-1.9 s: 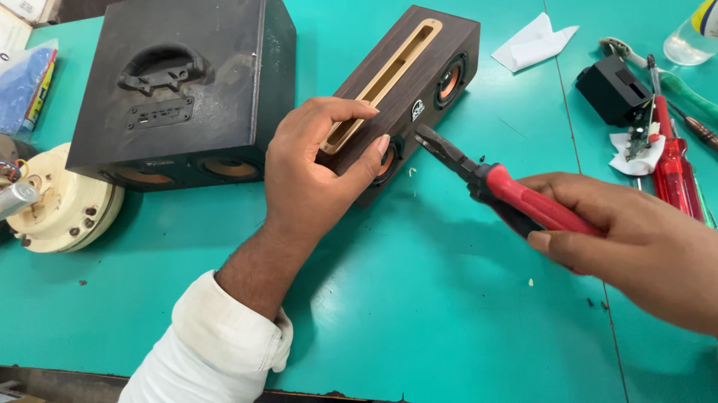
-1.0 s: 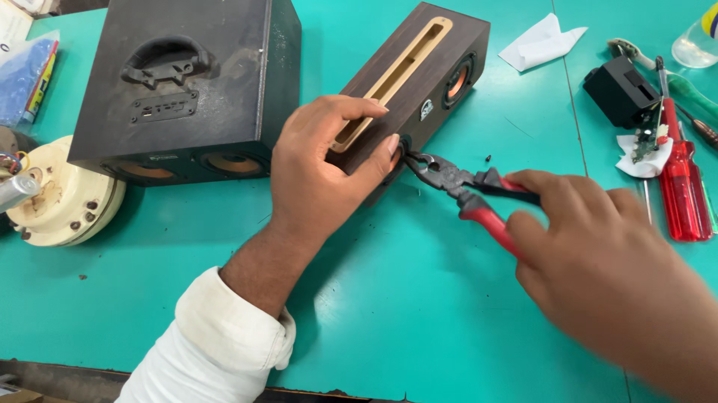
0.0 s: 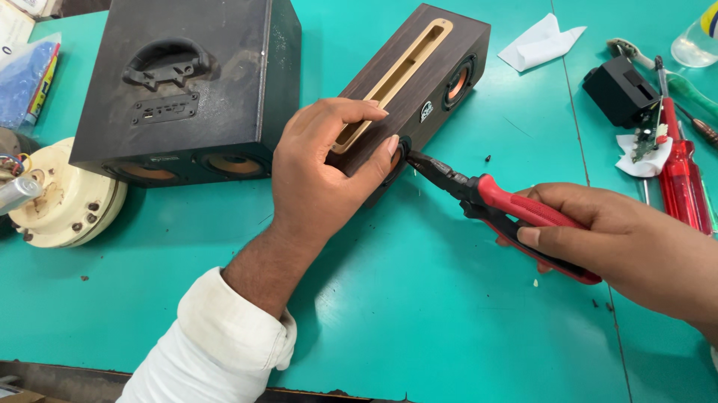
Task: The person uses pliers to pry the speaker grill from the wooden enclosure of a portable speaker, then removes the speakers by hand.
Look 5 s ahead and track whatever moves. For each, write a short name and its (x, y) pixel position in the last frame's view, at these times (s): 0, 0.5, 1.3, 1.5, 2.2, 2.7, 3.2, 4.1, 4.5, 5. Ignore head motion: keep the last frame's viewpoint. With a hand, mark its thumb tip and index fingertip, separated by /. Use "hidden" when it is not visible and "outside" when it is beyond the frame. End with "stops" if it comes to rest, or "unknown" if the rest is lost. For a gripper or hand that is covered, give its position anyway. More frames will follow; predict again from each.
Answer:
brown wooden portable speaker: (412, 96) (413, 97) (408, 94) (408, 100) (443, 167) (441, 173) (432, 219) stops
red and black pliers: (494, 207) (494, 208) (489, 192) (511, 180) (542, 130) (521, 151) (466, 157) (400, 112) (400, 113) (414, 105)
left hand: (392, 140)/(376, 116) (393, 143)/(378, 121) (384, 136)/(368, 113) (374, 128)/(360, 112) (373, 142)/(386, 140) (372, 144)/(388, 146) (429, 170)/(432, 87) (400, 159)/(403, 112) (413, 169)/(403, 127) (427, 185)/(410, 148)
right hand: (519, 232)/(530, 239) (513, 235)/(525, 243) (536, 261)/(544, 239) (546, 226)/(554, 220) (581, 186)/(598, 151) (549, 216)/(573, 173) (515, 210)/(513, 172) (444, 52)/(417, 5) (427, 89)/(407, 39) (349, 182)/outside

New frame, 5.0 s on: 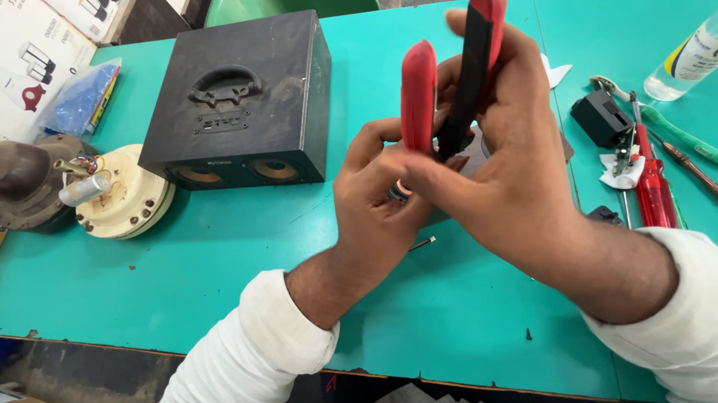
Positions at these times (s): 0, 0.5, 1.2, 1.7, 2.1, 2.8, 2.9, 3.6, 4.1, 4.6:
red and black pliers: (447, 106) (449, 115) (467, 121) (469, 103) (485, 127) (455, 118) (463, 130) (469, 103) (494, 117) (463, 131)
left hand: (450, 173)/(438, 142) (450, 192)/(445, 121) (424, 161)/(432, 132) (439, 178)/(434, 140) (446, 189)/(462, 182) (451, 193)/(446, 141) (450, 193)/(458, 141) (444, 187)/(450, 150) (444, 166)/(466, 150) (429, 165)/(436, 161)
right hand: (396, 161)/(460, 19) (433, 158)/(405, 34) (489, 116)/(416, 124) (447, 82)/(447, 39) (563, 46)/(418, 42) (461, 86)/(442, 47) (493, 70)/(429, 55) (508, 72)/(487, 30) (540, 13)/(491, 63) (489, 39)/(460, 49)

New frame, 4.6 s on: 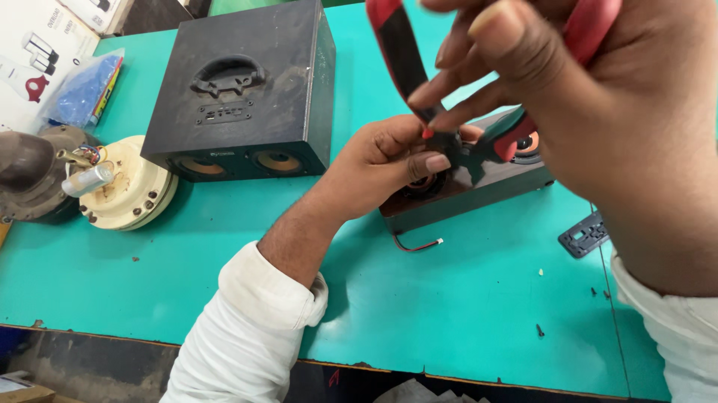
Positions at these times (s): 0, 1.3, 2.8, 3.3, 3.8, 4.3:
red and black pliers: (471, 123) (474, 121) (455, 133) (463, 126) (472, 119) (552, 206)
left hand: (434, 159)/(440, 156) (439, 149)/(457, 138) (451, 180)/(453, 146) (457, 174)/(467, 161) (454, 171)/(456, 170) (457, 234)/(460, 117)
right hand: (507, 18)/(472, 33) (557, 39)/(511, 101) (442, 45)/(438, 86) (478, 102)/(448, 110) (521, 159)/(425, 103) (506, 261)/(523, 132)

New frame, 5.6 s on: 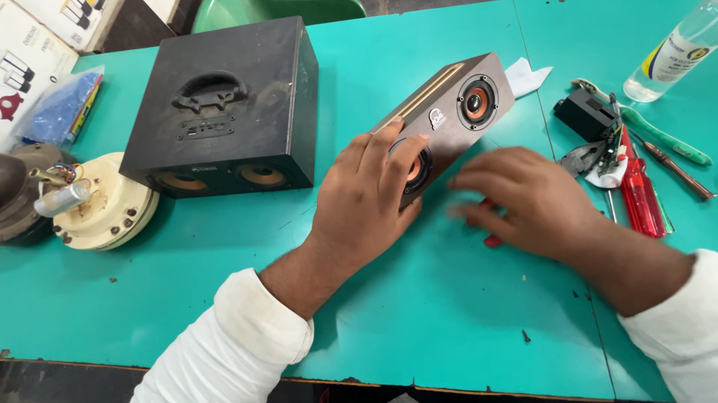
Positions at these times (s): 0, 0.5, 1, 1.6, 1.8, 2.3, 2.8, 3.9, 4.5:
brown wooden portable speaker: (442, 129) (453, 128) (449, 130) (453, 127) (449, 122) (445, 133) (444, 123) (445, 125) (456, 125)
red and black pliers: (567, 168) (567, 168) (567, 168) (567, 168) (567, 168) (523, 198) (500, 206) (553, 181) (495, 226)
left hand: (416, 194)/(420, 137) (423, 205)/(422, 144) (422, 202)/(421, 141) (423, 195)/(412, 132) (422, 186)/(410, 127) (414, 192)/(413, 129) (411, 190)/(415, 137) (462, 231)/(465, 177) (426, 186)/(431, 181)
right hand: (456, 225)/(455, 190) (452, 191)/(445, 177) (447, 186)/(446, 175) (448, 184)/(436, 164) (466, 167)/(464, 143) (533, 219)/(513, 173) (517, 234)/(490, 175) (560, 182)/(599, 158) (501, 272)/(499, 246)

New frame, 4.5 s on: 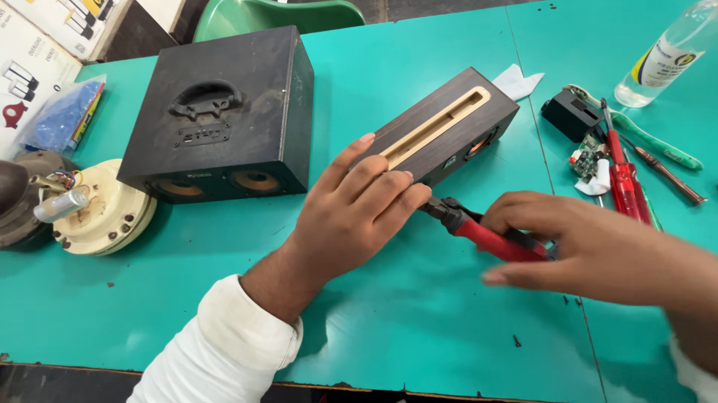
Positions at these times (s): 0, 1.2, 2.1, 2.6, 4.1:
brown wooden portable speaker: (443, 132) (415, 121) stops
red and black pliers: (488, 233) (486, 217) stops
left hand: (414, 195)/(419, 189) (401, 166)/(366, 114) (404, 170)/(369, 119) stops
right hand: (495, 280)/(494, 253) (498, 214)/(493, 231) (493, 215)/(497, 246) (491, 217)/(503, 247) (503, 212)/(500, 244)

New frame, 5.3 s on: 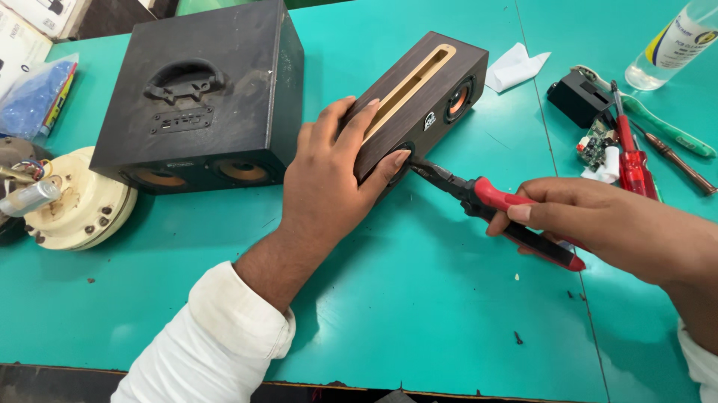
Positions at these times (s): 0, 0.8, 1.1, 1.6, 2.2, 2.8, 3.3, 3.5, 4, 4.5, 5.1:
brown wooden portable speaker: (418, 107) (417, 105) (415, 106) (416, 108) (416, 107) (414, 106) (414, 107) (414, 107) (414, 106) (401, 113) (401, 113)
red and black pliers: (491, 207) (492, 202) (481, 213) (484, 205) (487, 205) (485, 209) (480, 209) (484, 207) (473, 204) (468, 205) (471, 216)
left hand: (405, 158)/(370, 104) (400, 150)/(367, 99) (401, 152)/(367, 101) (402, 154)/(367, 103) (402, 153)/(367, 102) (401, 153)/(365, 99) (402, 154)/(366, 103) (402, 152)/(366, 101) (400, 153)/(365, 102) (441, 218)/(462, 159) (450, 238)/(477, 190)
right hand: (509, 205)/(503, 230) (512, 235)/(523, 220) (496, 221)/(505, 240) (499, 213)/(508, 230) (508, 221)/(519, 226) (515, 231)/(502, 222) (504, 227)/(487, 224) (506, 227)/(499, 226) (494, 243)/(502, 225) (493, 260)/(500, 242) (484, 255)/(504, 198)

